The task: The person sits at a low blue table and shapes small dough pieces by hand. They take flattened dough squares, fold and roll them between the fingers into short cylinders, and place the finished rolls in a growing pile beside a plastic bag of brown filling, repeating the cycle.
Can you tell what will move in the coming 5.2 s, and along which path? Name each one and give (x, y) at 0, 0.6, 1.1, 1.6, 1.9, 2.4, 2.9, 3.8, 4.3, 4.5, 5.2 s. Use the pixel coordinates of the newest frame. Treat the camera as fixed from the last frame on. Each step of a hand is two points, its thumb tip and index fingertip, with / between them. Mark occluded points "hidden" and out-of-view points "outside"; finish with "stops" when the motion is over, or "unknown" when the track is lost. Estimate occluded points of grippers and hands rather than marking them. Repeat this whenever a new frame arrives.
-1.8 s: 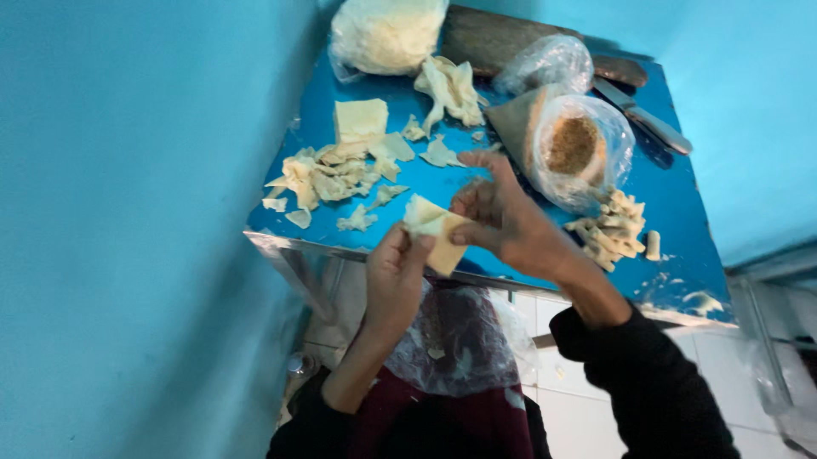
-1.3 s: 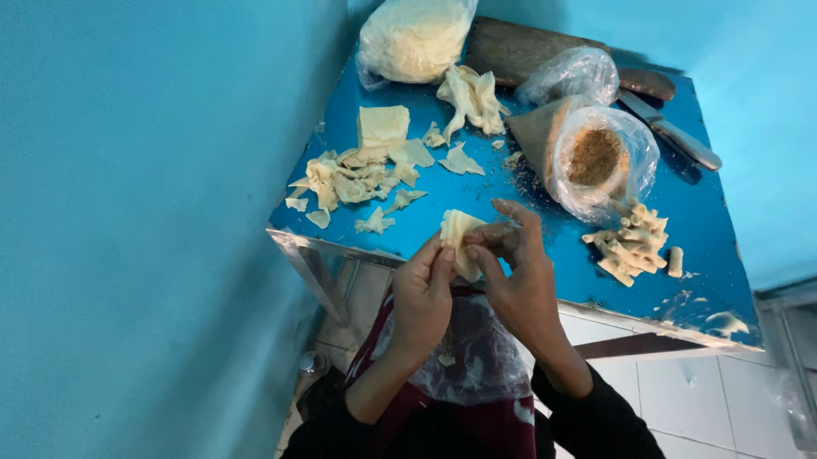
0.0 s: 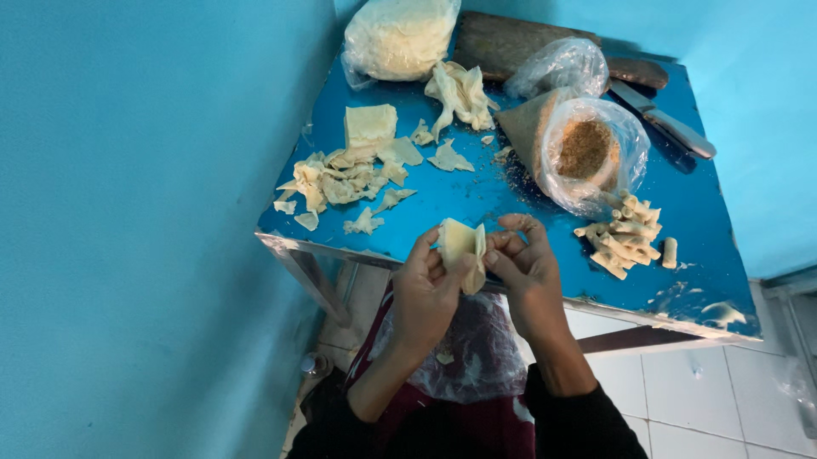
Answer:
stack of dough wrappers: (458, 250) (457, 239) (396, 213) stops
thin dough wrapper: (480, 252) (505, 249) (519, 258) (533, 276) (525, 283) (519, 287) (523, 285) (520, 278) (520, 278) (520, 278) (513, 277)
left hand: (465, 258)/(451, 226) (451, 242)/(436, 214) (481, 273)/(488, 239) (499, 306)/(514, 295) (496, 307)/(504, 299) (490, 312)/(505, 301) (494, 310)/(509, 296) (487, 291)/(495, 286) (488, 291)/(494, 282) (486, 293)/(489, 285) (483, 288)/(479, 287)
right hand: (490, 254)/(502, 224) (518, 246)/(539, 216) (534, 273)/(547, 230) (587, 297)/(551, 250) (548, 314)/(529, 253) (552, 339)/(524, 260) (552, 347)/(510, 267) (565, 162)/(578, 139) (603, 128)/(621, 96) (537, 241)/(550, 217) (545, 283)/(544, 246)

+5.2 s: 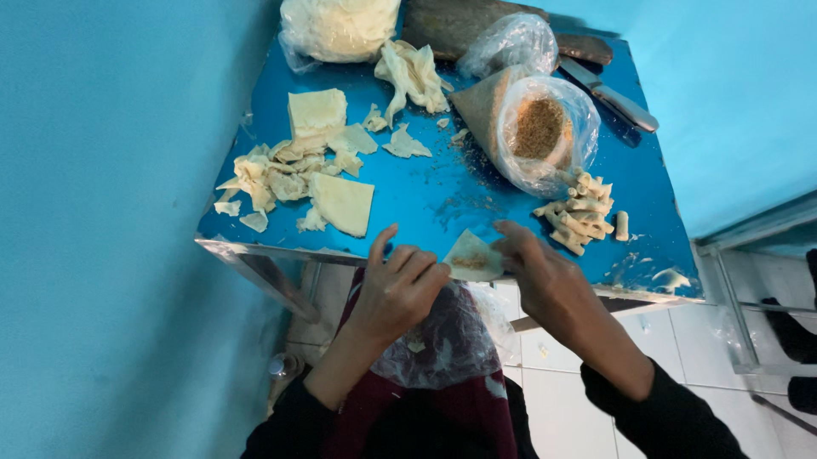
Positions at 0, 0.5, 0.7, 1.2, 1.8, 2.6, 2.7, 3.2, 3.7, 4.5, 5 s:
thin dough wrapper: (474, 259) (477, 258) (474, 253) (471, 252) (469, 253) (470, 247) (471, 242) (469, 254) (465, 242) hidden hidden
thin dough wrapper: hidden hidden hidden hidden hidden hidden hidden hidden hidden (339, 195) (359, 187)
left hand: (446, 272)/(441, 272) (454, 278)/(461, 263) (458, 282)/(466, 264) (460, 260)/(464, 260) (463, 263)/(459, 261) (453, 251)/(459, 239) (454, 248)/(458, 243) (460, 285)/(456, 261) (364, 227)/(350, 197) (321, 200)/(318, 184) (356, 185)/(353, 176)
right hand: (505, 262)/(502, 226) (510, 264)/(503, 222) (507, 267)/(491, 226) (480, 266)/(476, 216) (480, 267)/(483, 226) (480, 256)/(477, 220) (486, 251)/(479, 214) (507, 289)/(489, 256) (471, 246)/(475, 204) (350, 205)/(352, 161) (368, 194)/(373, 135)

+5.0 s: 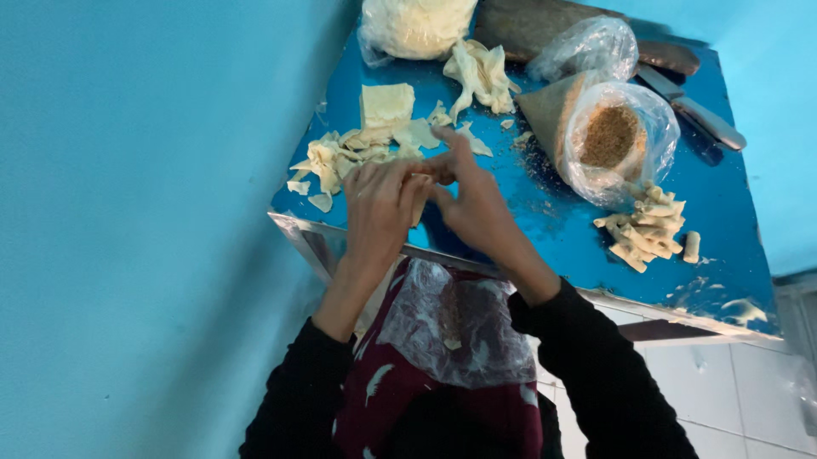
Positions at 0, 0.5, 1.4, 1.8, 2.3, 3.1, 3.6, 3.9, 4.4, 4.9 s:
thin dough wrapper: (420, 182) (478, 172) (512, 246) (524, 262) (524, 262) (523, 252) stops
left hand: (418, 180)/(416, 170) (465, 149)/(462, 138) (501, 281)/(501, 262) (496, 296)/(507, 269) (493, 293)/(504, 271) (514, 259)/(506, 250) (513, 289)/(516, 266) (509, 287)/(508, 275) (501, 282)/(499, 262) (495, 271)/(482, 253)
right hand: (428, 189)/(440, 132) (509, 159)/(507, 122) (561, 265)/(547, 248) (767, 374)/(733, 330) (564, 254)/(522, 227) (532, 264)/(533, 229) (586, 255)/(590, 217) (638, 157)/(640, 123) (601, 161)/(617, 121) (620, 147)/(644, 114)

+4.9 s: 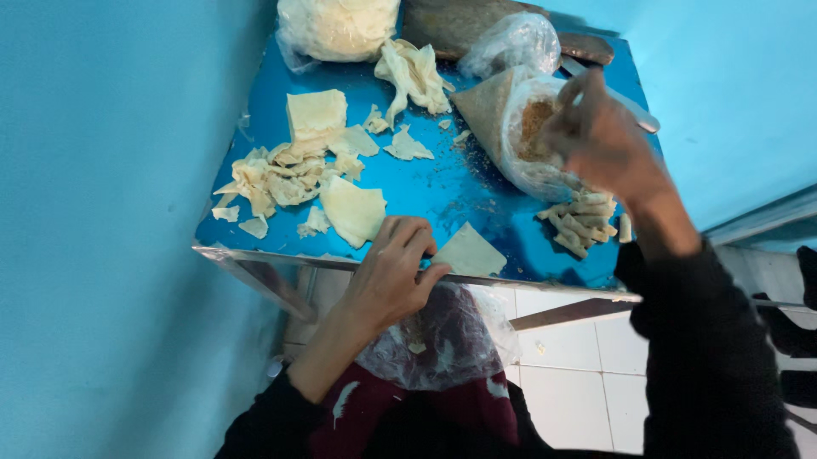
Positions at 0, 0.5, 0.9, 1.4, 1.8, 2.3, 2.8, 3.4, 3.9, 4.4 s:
thin dough wrapper: (468, 252) (468, 252) (466, 250) (473, 252) (468, 250) (461, 248) (465, 242) (464, 236) (464, 244) (508, 242)
left hand: (444, 269)/(429, 252) (435, 263)/(423, 258) (442, 257)/(430, 256) (451, 274)/(455, 251) (454, 271)/(460, 256) (443, 244)/(449, 242) (452, 249)/(454, 250) (439, 242)/(443, 235) (452, 275)/(444, 245) (384, 243)/(372, 207)
right hand: (547, 136)/(565, 102) (480, 260)/(471, 234) (488, 256)/(479, 227) (501, 255)/(497, 215) (488, 257)/(486, 217) (463, 249)/(455, 201) (480, 255)/(475, 217) (474, 241)/(474, 206) (489, 276)/(472, 238) (511, 246)/(519, 207)

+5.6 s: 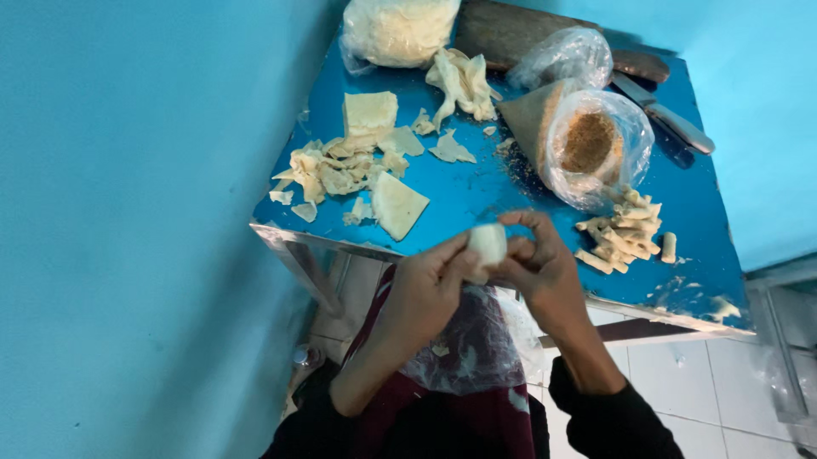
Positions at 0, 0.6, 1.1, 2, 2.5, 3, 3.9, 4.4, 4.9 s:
thin dough wrapper: (489, 245) (510, 272) (502, 282) (629, 248) (514, 258) stops
thin dough wrapper: (484, 245) (505, 272) (500, 282) (411, 211) (394, 206) stops
left hand: (471, 255)/(476, 235) (485, 272)/(483, 260) (485, 285)/(487, 274) (403, 215)/(402, 210) (482, 290)/(490, 271) (476, 298)/(486, 281) (482, 289)/(495, 274) (482, 286)/(493, 270) (485, 272)/(476, 258)
right hand: (496, 262)/(505, 225) (518, 277)/(537, 246) (507, 297)/(537, 261) (636, 248)/(685, 222) (642, 315)/(642, 280) (749, 379)/(713, 347) (563, 275)/(525, 259) (565, 161)/(585, 128) (595, 155)/(627, 119)

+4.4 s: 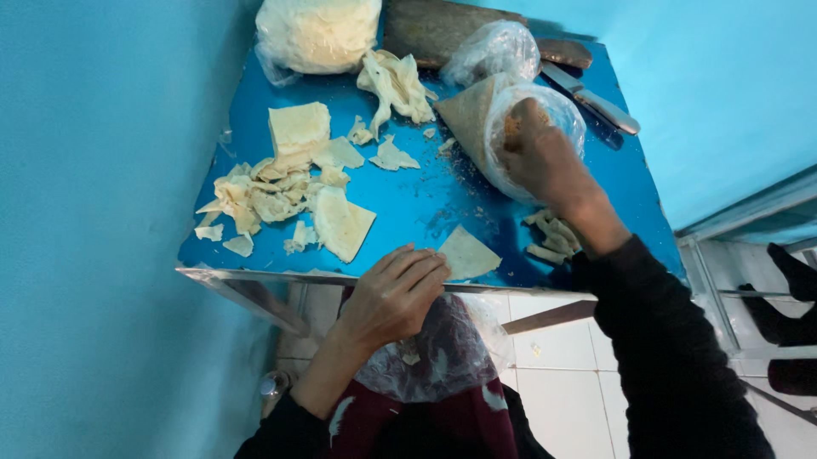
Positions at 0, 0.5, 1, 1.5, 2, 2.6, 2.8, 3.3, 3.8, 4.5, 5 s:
thin dough wrapper: (467, 255) (467, 255) (467, 255) (460, 252) (457, 249) (461, 249) (455, 246) (451, 244) (459, 253) (452, 242) hidden
thin dough wrapper: (334, 219) (334, 219) (334, 219) (334, 219) (334, 219) (334, 219) (334, 219) (334, 219) (334, 219) (334, 219) (322, 202)
left hand: (438, 285)/(447, 268) (439, 271)/(427, 259) (429, 265)/(418, 261) (438, 259)/(429, 256) (448, 278)/(453, 258) (437, 254)/(442, 242) (438, 274)/(443, 263) (443, 230)/(440, 227) (436, 268)/(440, 252) (409, 254)/(389, 216) (333, 220)/(331, 204)
right hand: (502, 150)/(517, 116) (529, 142)/(553, 104) (479, 263)/(466, 227) (495, 255)/(492, 217) (486, 260)/(478, 214) (460, 247)/(450, 187) (473, 262)/(471, 218) (466, 240)/(457, 190) (473, 253)/(475, 206) (454, 245)/(461, 200) (604, 194)/(596, 152)

